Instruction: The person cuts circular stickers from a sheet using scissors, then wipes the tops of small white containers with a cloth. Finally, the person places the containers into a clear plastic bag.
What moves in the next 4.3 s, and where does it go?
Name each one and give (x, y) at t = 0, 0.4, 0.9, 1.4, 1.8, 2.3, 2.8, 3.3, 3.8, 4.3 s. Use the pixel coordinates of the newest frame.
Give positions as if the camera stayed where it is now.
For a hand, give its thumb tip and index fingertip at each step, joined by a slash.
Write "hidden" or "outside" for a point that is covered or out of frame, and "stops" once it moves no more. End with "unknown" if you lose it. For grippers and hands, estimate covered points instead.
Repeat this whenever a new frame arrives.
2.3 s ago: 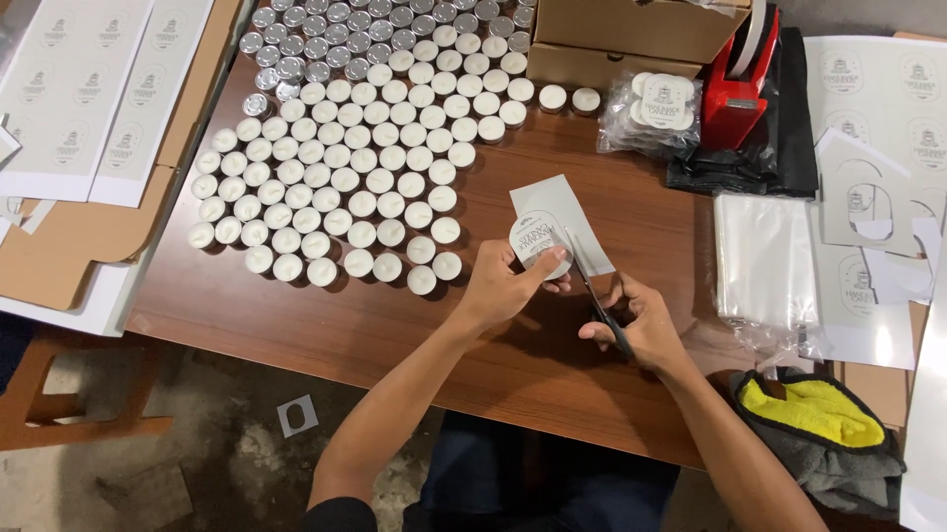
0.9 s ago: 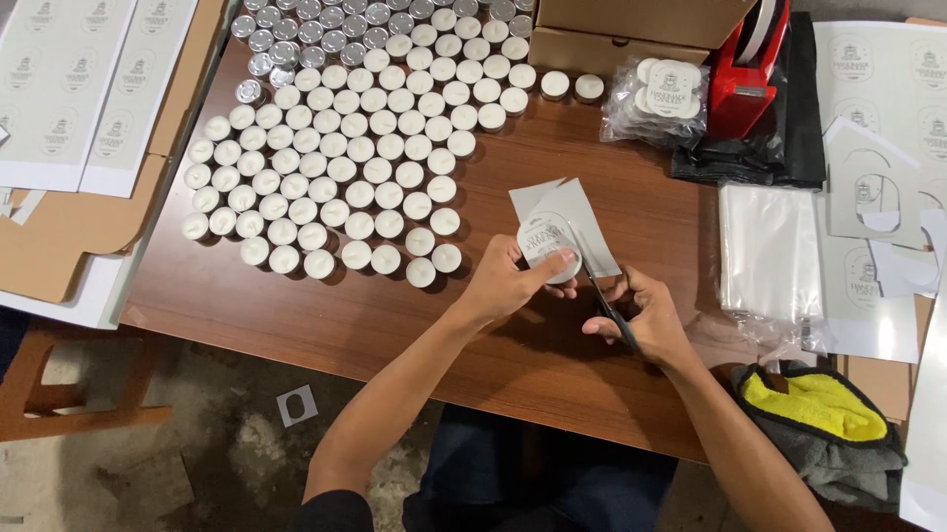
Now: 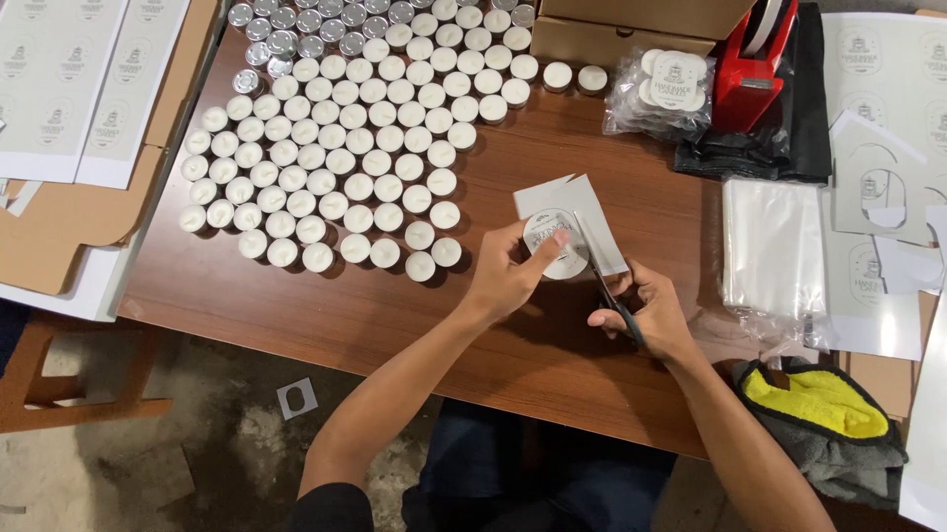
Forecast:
black-handled scissors: (607, 293) (607, 292) (608, 292) (609, 294) (609, 293) (609, 294) (610, 290) (613, 292) (613, 283) (630, 279)
oval printed sticker: (556, 244) (553, 246) (558, 251) (560, 253) (564, 256) (563, 258) (562, 254) (547, 247) (573, 266) (564, 260)
sticker sheet offcut: (586, 219) (585, 221) (589, 225) (591, 230) (595, 234) (595, 235) (591, 229) (587, 268) stops
left hand: (569, 236)/(571, 246) (571, 239)/(572, 245) (572, 244)/(573, 249) (577, 246)/(578, 253) (577, 252)/(577, 258) (579, 251)/(579, 259) (576, 248)/(577, 254) (561, 237)/(562, 247) (583, 265)/(587, 267) (576, 259)/(583, 262)
right hand: (588, 318)/(609, 298) (589, 320)/(610, 300) (588, 320)/(611, 300) (587, 320)/(613, 301) (584, 319)/(612, 300) (586, 316)/(617, 303) (584, 311)/(619, 298) (601, 323)/(618, 306) (597, 304)/(615, 295) (608, 297)/(635, 286)

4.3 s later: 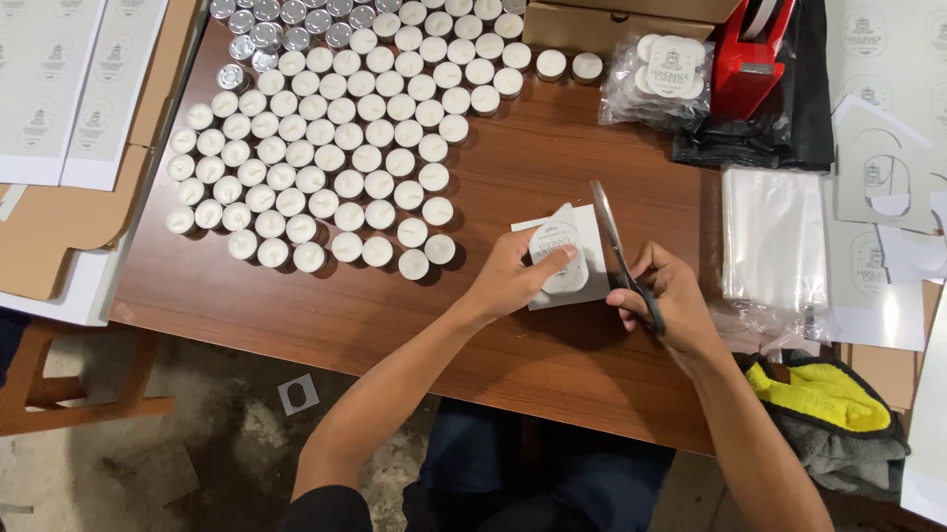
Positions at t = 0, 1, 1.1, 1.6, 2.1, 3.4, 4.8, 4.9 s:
black-handled scissors: (626, 275) (604, 288) (604, 288) (605, 289) (604, 291) (601, 291) stops
left hand: (570, 256)/(578, 259) (576, 258)/(583, 256) (576, 259)/(584, 255) (576, 258)/(583, 256) (568, 262)/(577, 268) (567, 265)/(572, 268) (565, 237)/(565, 252) (567, 239)/(568, 252)
right hand: (604, 293)/(631, 282) (588, 317)/(609, 290) (587, 318)/(608, 290) (586, 317)/(610, 292) (584, 320)/(609, 294) (584, 320)/(611, 299) (577, 313)/(606, 292) (576, 313)/(607, 292)

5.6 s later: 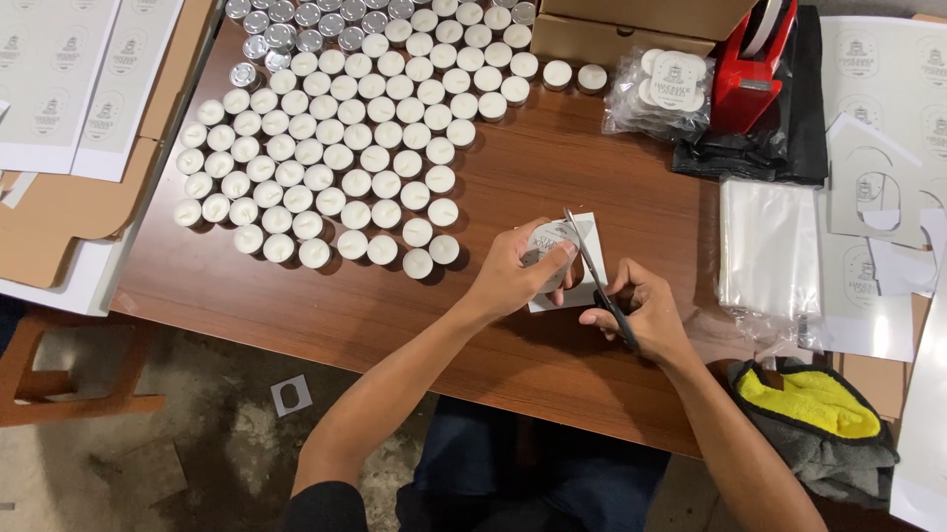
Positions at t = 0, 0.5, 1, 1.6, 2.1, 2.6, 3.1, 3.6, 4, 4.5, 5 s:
black-handled scissors: (601, 291) (600, 291) (600, 293) (597, 293) (598, 295) (596, 297) (597, 297) (598, 300) (600, 301) (601, 301) (623, 291)
oval printed sticker: (549, 254) (547, 254) (544, 253) (542, 257) (540, 260) (537, 260) (535, 260) (530, 262) (528, 262) (526, 260) (530, 254)
left hand: (571, 246)/(572, 255) (570, 251)/(570, 257) (565, 253)/(565, 260) (562, 259)/(566, 260) (561, 265)/(565, 261) (561, 268)/(564, 264) (557, 269)/(563, 264) (551, 274)/(557, 268) (549, 274)/(551, 273) (547, 273)/(547, 273) (552, 263)/(551, 267)

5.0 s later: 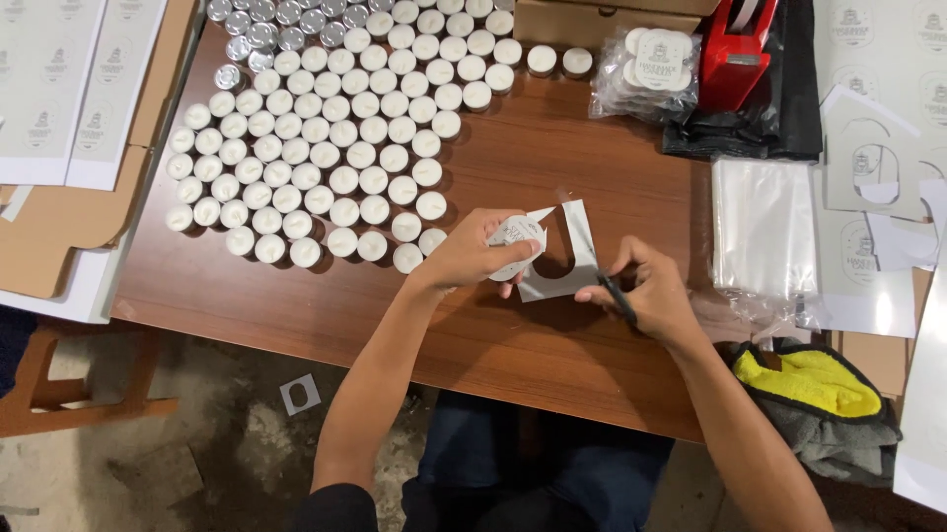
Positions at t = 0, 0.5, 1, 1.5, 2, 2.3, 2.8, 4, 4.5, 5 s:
black-handled scissors: (604, 278) (646, 240) (659, 267) (654, 258) (661, 278) stops
oval printed sticker: (515, 245) (506, 216) (507, 208) (507, 204) (513, 199) stops
sticker sheet offcut: (573, 265) (573, 265) (573, 265) (573, 265) (568, 273) (591, 271) (612, 281) outside outside outside
grey and yellow cloth: (814, 412) (814, 412) (814, 412) (814, 412) (814, 412) (814, 412) (814, 412) (814, 412) (814, 412) (781, 401)
left hand: (537, 253)/(536, 257) (513, 212)/(520, 203) (513, 202)/(521, 208) (499, 201)/(509, 199) (506, 203)/(504, 183) (514, 208)/(508, 182) (508, 207)/(508, 183) (527, 217)/(528, 193) (530, 221)/(519, 208) (522, 225)/(526, 201)
right hand: (575, 297)/(610, 279) (646, 265)/(664, 252) (662, 296)/(676, 282) (617, 269)/(635, 247) (597, 256)/(594, 238) (612, 248)/(623, 233) (579, 268)/(585, 221) outside (873, 278)/(876, 270) (777, 415)/(792, 402)

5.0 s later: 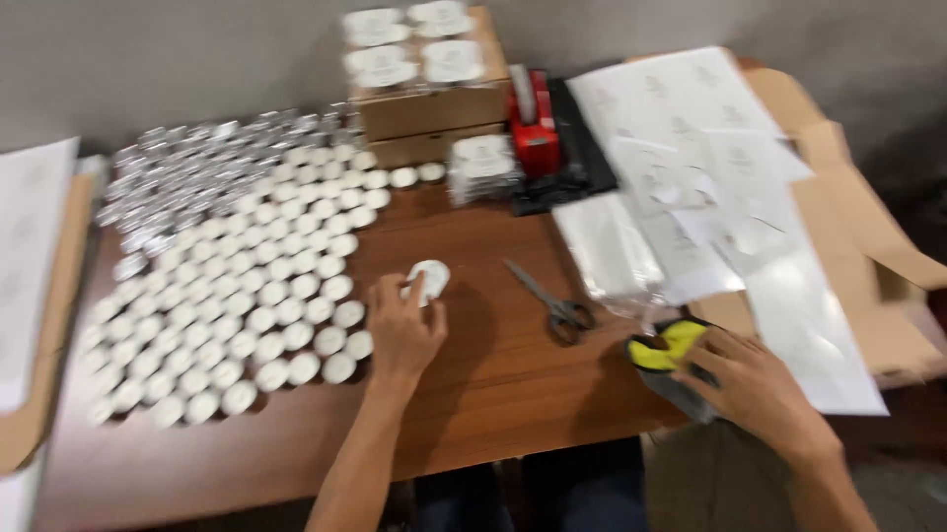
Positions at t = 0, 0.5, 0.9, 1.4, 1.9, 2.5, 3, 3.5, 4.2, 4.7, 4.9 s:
grey and yellow cloth: (678, 365) (694, 370) (648, 352) (551, 368) (545, 358) (500, 337) (489, 332) stops
white tealight candle: (358, 346) (358, 346) (358, 346) (359, 335) (398, 299) (454, 253) (449, 255) (458, 263) stops
left hand: (428, 297)/(424, 277) (407, 288)/(403, 273) (375, 328)/(348, 319) (365, 345)/(347, 332) (409, 320)/(390, 288) (456, 268)/(454, 237) (454, 270)/(450, 239) (462, 279)/(458, 250) stops
right hand: (679, 377)/(685, 362) (692, 350)/(693, 351) (667, 293)/(661, 300) (568, 281)/(563, 285) (529, 282)/(518, 272) (482, 262)/(463, 263) (472, 259)/(451, 248) (476, 271)/(454, 260) (485, 280)/(461, 262) (484, 274)/(462, 271) (478, 275)/(457, 267)

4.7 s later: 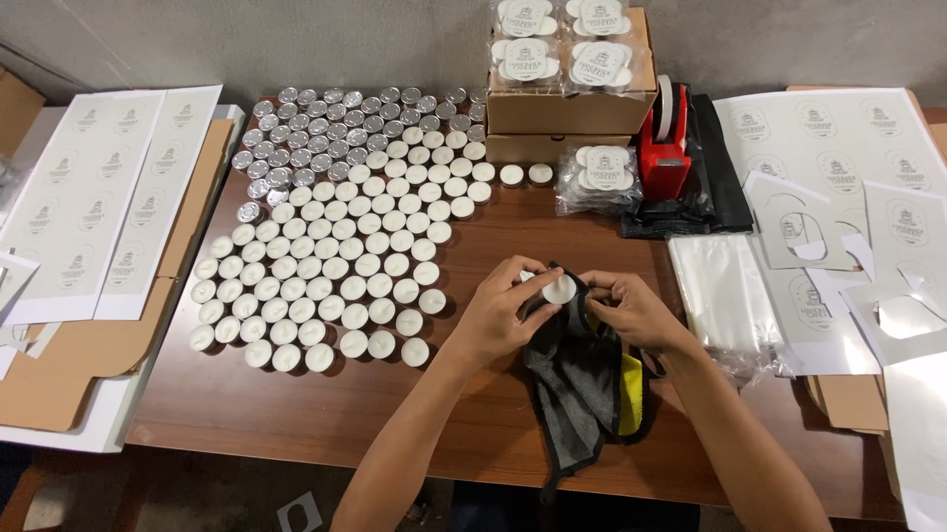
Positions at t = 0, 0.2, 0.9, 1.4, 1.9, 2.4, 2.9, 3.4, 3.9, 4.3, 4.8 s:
grey and yellow cloth: (582, 377) (582, 378) (636, 370) (632, 372) (637, 374) (630, 372) (619, 359) (600, 372) stops
white tealight candle: (559, 288) (560, 291) (540, 266) (559, 273) stops
white tealight candle: (540, 173) (540, 173) (540, 173) (540, 173) (541, 176) (541, 168) (580, 237) (587, 295) stops
left hand: (557, 304)/(562, 272) (557, 307)/(563, 275) (540, 277)/(536, 249) (548, 204)/(534, 191) (543, 185)/(526, 182) (549, 177)/(530, 162) (582, 263)/(573, 222) (588, 313)/(587, 275) stops
right hand: (581, 302)/(558, 294) (575, 302)/(554, 288) (721, 311)/(718, 312) (704, 308)/(703, 314) (702, 312)/(700, 317) (694, 304)/(691, 312) (647, 288)/(633, 264) (603, 298)/(583, 288) (598, 296)/(583, 296) (595, 299)/(580, 294) (607, 301)/(588, 301)

